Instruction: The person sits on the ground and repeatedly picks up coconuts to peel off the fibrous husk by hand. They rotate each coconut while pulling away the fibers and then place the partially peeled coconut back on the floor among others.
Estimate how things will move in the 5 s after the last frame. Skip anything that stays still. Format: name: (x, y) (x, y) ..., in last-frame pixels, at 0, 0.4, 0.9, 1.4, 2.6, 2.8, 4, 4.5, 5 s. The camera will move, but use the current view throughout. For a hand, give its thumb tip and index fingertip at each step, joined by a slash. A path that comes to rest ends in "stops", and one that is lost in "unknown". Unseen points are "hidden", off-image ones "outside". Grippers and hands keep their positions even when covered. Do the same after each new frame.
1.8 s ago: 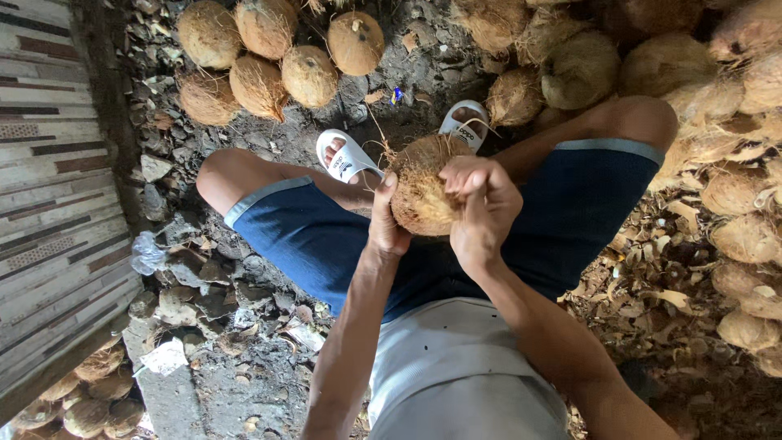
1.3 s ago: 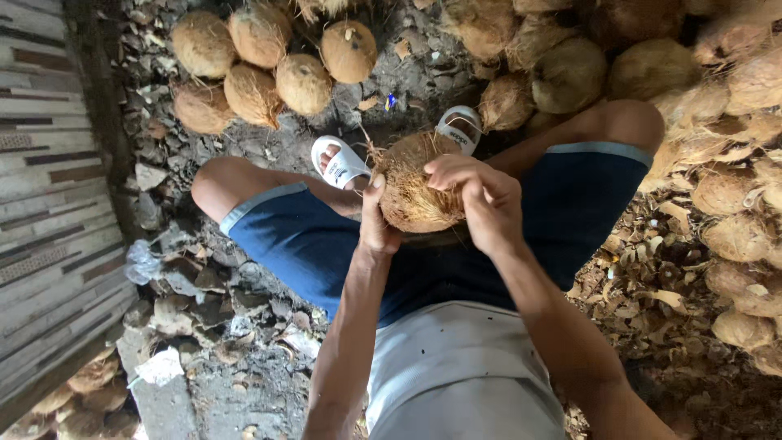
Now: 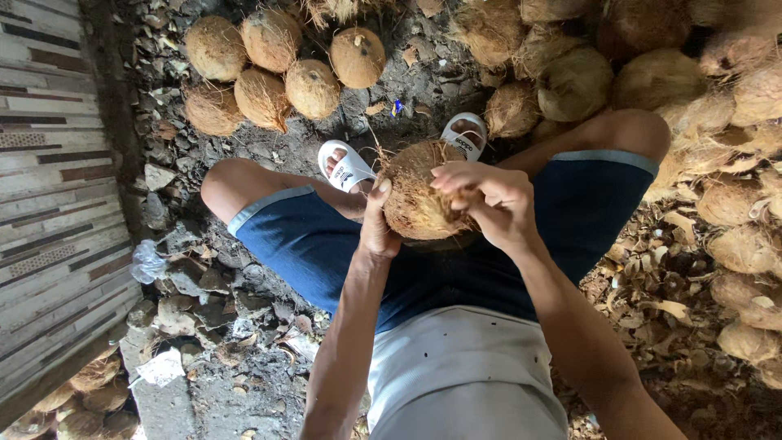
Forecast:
brown fibrous coconut: (426, 189) (428, 191) (428, 194) (436, 198) (438, 201) (439, 207) (432, 212) (431, 214) (424, 214)
large tuft of husk fiber: hidden hidden (465, 194) (475, 163) (495, 113) (473, 119) (483, 93) (495, 99) (532, 109)
left hand: (394, 181)/(392, 165) (399, 176)/(399, 162) (402, 178)/(400, 165) (405, 183)/(406, 168) (404, 187)/(405, 172) (411, 185)/(414, 164) (394, 192)/(408, 183) (392, 194)/(412, 191) (379, 188)/(405, 187)
right hand: (452, 207)/(443, 191) (469, 171)/(452, 176) (456, 194)/(443, 187) (482, 179)/(456, 167) (493, 126)/(471, 128) (466, 135)/(449, 147) (475, 108)/(463, 114) (500, 114)/(468, 126) (535, 111)/(505, 144)

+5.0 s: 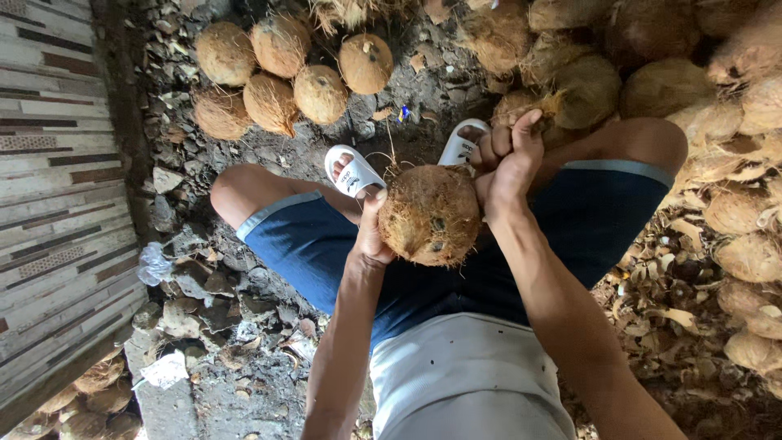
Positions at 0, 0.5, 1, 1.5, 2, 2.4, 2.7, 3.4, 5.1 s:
brown fibrous coconut: (430, 216) (432, 225) (436, 215) (405, 217) (403, 189) (411, 188) (414, 174) (402, 173) hidden
large tuft of husk fiber: (541, 112) (502, 84) (477, 60) (487, 104) (464, 119) (442, 126) (436, 109) (425, 85) hidden
left hand: (385, 191)/(411, 189) (390, 201)/(413, 197) (387, 203)/(417, 191) (350, 193)/(386, 182) (342, 184)/(374, 167) (347, 174)/(379, 167) (352, 155)/(383, 144) (358, 155)/(387, 159) unknown
right hand: (544, 115)/(514, 147) (493, 85)/(482, 111) (460, 71)/(463, 100) (468, 116)/(469, 143) (459, 138)/(454, 123) (432, 148)/(436, 121) (424, 131)/(428, 106) (415, 91)/(414, 101) outside

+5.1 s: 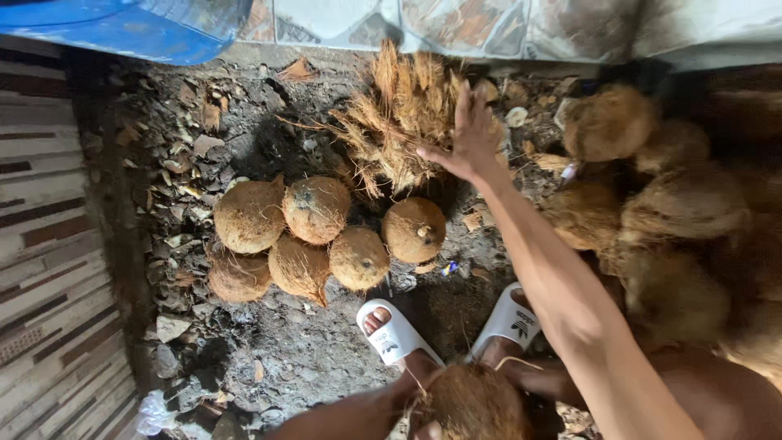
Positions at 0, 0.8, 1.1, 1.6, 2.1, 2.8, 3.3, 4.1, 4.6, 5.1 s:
right hand: (416, 157)/(469, 89) outside/(506, 412) outside outside outside outside outside outside outside outside

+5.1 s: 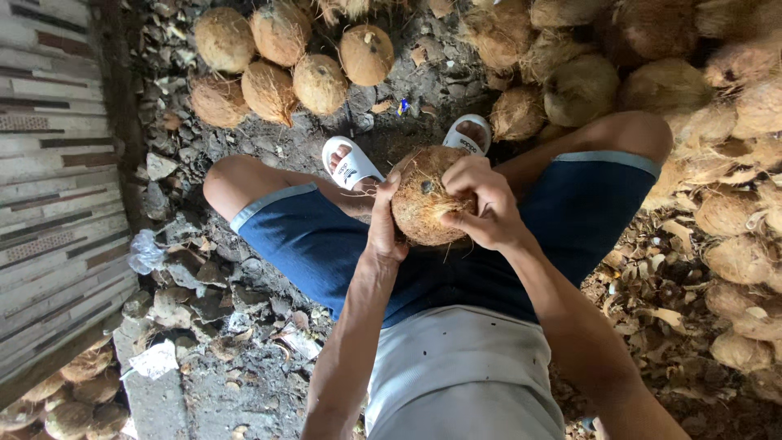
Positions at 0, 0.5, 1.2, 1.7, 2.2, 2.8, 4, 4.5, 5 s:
small tuft of husk fiber: hidden hidden hidden hidden hidden (478, 205) (520, 141) (521, 143) (508, 115)
left hand: (403, 164)/(417, 172) (394, 169)/(414, 164) (377, 160)/(418, 169) (392, 172)/(420, 169) (389, 191)/(415, 173) (396, 190)/(407, 171) (379, 191)/(415, 179) (381, 190)/(412, 177) (364, 185)/(399, 174)
right hand: (438, 221)/(453, 209) (430, 211)/(445, 201) (438, 221)/(443, 210) (455, 190)/(453, 191) (460, 181)/(452, 182) (519, 163)/(486, 184) (534, 131)/(527, 117) (523, 150)/(507, 130) (507, 137)/(500, 113)

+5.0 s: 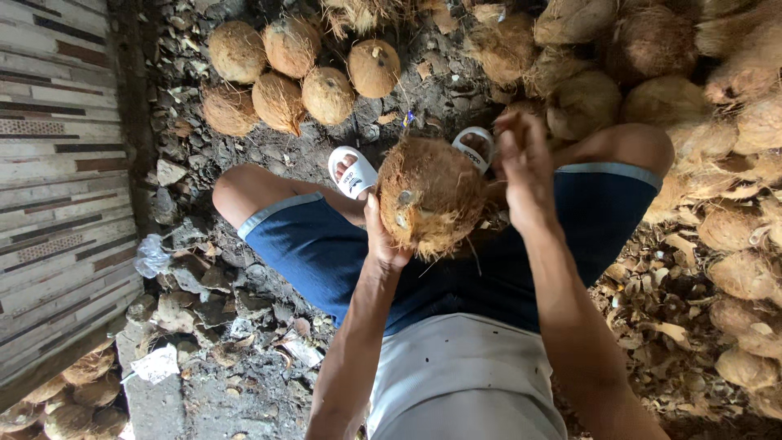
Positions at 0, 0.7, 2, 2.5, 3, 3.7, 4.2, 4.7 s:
brown fibrous coconut: (430, 196) (428, 193) hidden hidden (406, 194) (432, 189) (445, 210) (436, 195)
small tuft of husk fiber: (510, 128) (463, 140) outside hidden hidden hidden hidden hidden
left hand: (368, 194)/(403, 184) (397, 182)/(398, 161) unknown
right hand: (509, 149)/(503, 126) (463, 146)/(460, 148) outside outside (393, 33)/(425, 21) (452, 140)/(438, 139) (456, 149)/(441, 157) (444, 227)/(471, 188)

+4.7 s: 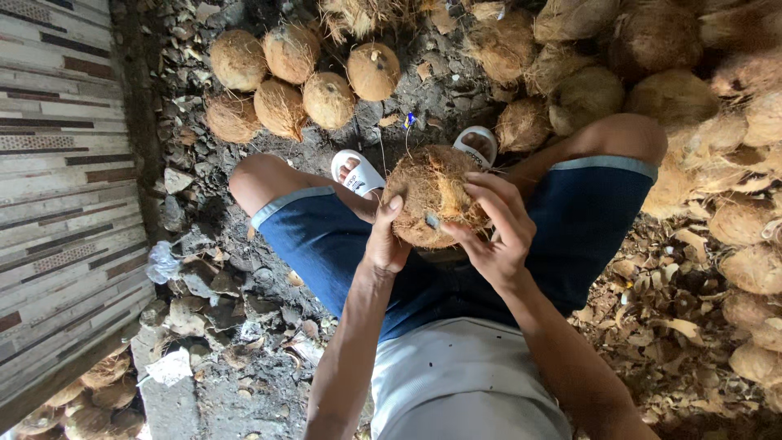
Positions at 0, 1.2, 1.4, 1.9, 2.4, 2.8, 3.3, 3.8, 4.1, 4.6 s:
brown fibrous coconut: (435, 197) (436, 195) (434, 195) (432, 197) (431, 202) (430, 196) (430, 199) (436, 206) (446, 214) (444, 210)
left hand: (402, 201)/(406, 180) (404, 194)/(403, 184) (405, 195)/(396, 183) (404, 196)/(389, 186) (415, 197)/(384, 188) (413, 180)/(380, 175) (400, 195)/(387, 184) (407, 203)/(393, 190) (419, 211)/(411, 198) (412, 204)/(416, 195)
right hand: (442, 230)/(467, 190) (464, 198)/(479, 182) (454, 189)/(475, 172) (466, 190)/(474, 188) (465, 193)/(472, 189) (454, 201)/(486, 184) (460, 193)/(467, 186) (464, 203)/(473, 202) (479, 223)/(483, 225) (460, 212)/(474, 178)

